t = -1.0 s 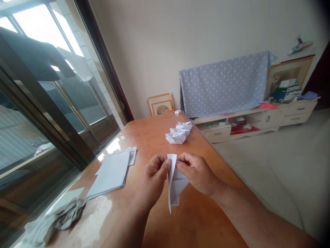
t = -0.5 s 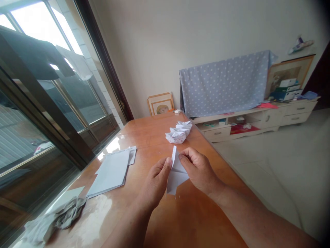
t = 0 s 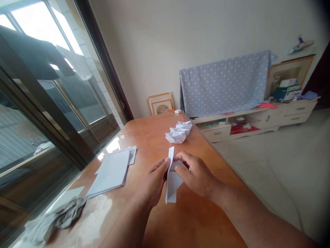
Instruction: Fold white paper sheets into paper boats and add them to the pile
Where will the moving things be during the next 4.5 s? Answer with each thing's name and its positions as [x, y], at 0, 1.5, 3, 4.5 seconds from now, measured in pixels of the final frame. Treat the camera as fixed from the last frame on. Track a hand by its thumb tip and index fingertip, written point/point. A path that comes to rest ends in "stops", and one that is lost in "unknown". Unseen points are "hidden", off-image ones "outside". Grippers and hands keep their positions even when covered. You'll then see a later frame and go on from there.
folded white paper: [173, 177] [172, 157] [176, 182] [179, 188]
left hand: [171, 159]/[175, 167] [177, 162]/[181, 161] [171, 161]/[168, 168] [178, 165]/[176, 173]
right hand: [178, 168]/[176, 164] [174, 169]/[179, 170] [178, 161]/[177, 165] [179, 159]/[180, 167]

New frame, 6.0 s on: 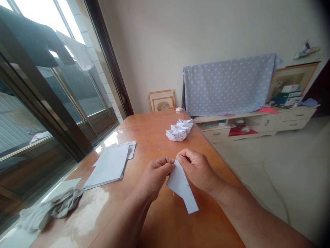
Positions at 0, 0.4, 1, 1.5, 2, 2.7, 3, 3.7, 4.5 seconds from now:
folded white paper: [179, 183] [178, 181] [177, 183] [176, 183] [170, 172] [166, 165] [167, 166] [173, 161] [173, 167]
left hand: [175, 167]/[177, 169] [174, 165]/[177, 168] [178, 161]/[175, 170] [177, 161]/[174, 170] [168, 155]/[166, 164] [162, 155]/[160, 158] [165, 156]/[163, 158] [169, 156]/[172, 157] [169, 157]/[171, 159]
right hand: [180, 158]/[179, 164] [180, 156]/[180, 163] [180, 153]/[182, 164] [179, 154]/[181, 164] [174, 160]/[177, 170] [170, 168]/[167, 154] [170, 167]/[165, 164] [178, 156]/[176, 159] [178, 156]/[177, 160]

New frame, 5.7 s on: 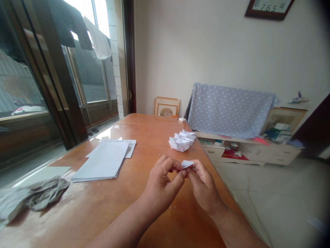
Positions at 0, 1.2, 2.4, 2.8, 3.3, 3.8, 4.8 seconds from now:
folded white paper: [186, 165] [187, 170] [182, 165] [184, 166] [188, 169] stops
left hand: [183, 172]/[182, 174] [184, 176]/[189, 173] [176, 167]/[177, 171] [179, 170]/[179, 170] [180, 171]/[182, 175] [181, 175]/[184, 179] [181, 177]/[184, 179]

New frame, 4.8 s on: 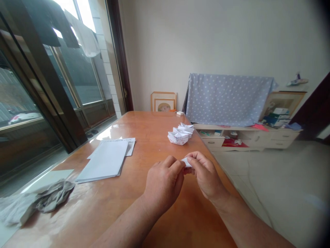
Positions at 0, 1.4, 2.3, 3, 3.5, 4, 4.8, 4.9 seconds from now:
folded white paper: [186, 163] [184, 166] [177, 179] [177, 182] [177, 185] [179, 180] [177, 181] [177, 184]
left hand: [180, 170]/[183, 171] [182, 172]/[185, 172] [178, 161]/[175, 165] [177, 161]/[175, 166] [178, 163]/[177, 168] [177, 166]/[174, 164] [184, 168]/[181, 174] [184, 168]/[179, 176]
right hand: [189, 157]/[186, 161] [187, 162]/[188, 168] [181, 165]/[180, 170] [180, 168]/[180, 173] [181, 168]/[182, 175] [182, 165]/[183, 170] [185, 161]/[184, 167] [184, 162]/[183, 166]

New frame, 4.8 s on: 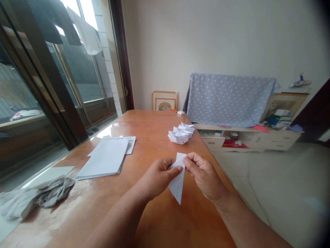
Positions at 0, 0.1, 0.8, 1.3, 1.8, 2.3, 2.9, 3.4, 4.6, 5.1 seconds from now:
folded white paper: [177, 180] [177, 182] [175, 186] [173, 191] [175, 193] [176, 192] [176, 189] [175, 187] [179, 192] [179, 191]
right hand: [186, 159]/[184, 165] [184, 161]/[183, 165] [185, 165]/[183, 160] [187, 166]/[185, 165] [189, 168]/[187, 169] [189, 164]/[185, 163] [186, 160]/[186, 170] [185, 162]/[185, 173] [182, 162]/[185, 173] [182, 162]/[186, 174]

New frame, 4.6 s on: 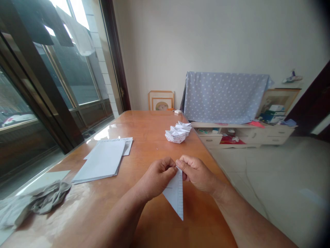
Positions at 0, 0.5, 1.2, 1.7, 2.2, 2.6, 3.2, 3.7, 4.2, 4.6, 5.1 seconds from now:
folded white paper: [175, 191] [176, 191] [177, 180] [173, 166] [168, 156] [172, 160] [174, 159] [172, 156] [175, 163] [175, 167] [172, 163]
left hand: [181, 168]/[177, 175] [178, 167]/[177, 173] [174, 165]/[174, 168] [164, 158]/[165, 156] [176, 159]/[171, 152] [168, 153]/[169, 146] [170, 154]/[170, 145] [174, 158]/[173, 149] [176, 168]/[178, 159] [172, 167]/[174, 155] [168, 166]/[173, 165]
right hand: [178, 162]/[182, 172] [178, 162]/[183, 173] [185, 152]/[183, 167] [176, 162]/[180, 167] [175, 165]/[176, 169] [190, 150]/[187, 154] [176, 163]/[174, 160] [180, 161]/[179, 158] [181, 163]/[179, 163] [183, 162]/[179, 160] [179, 165]/[174, 158]

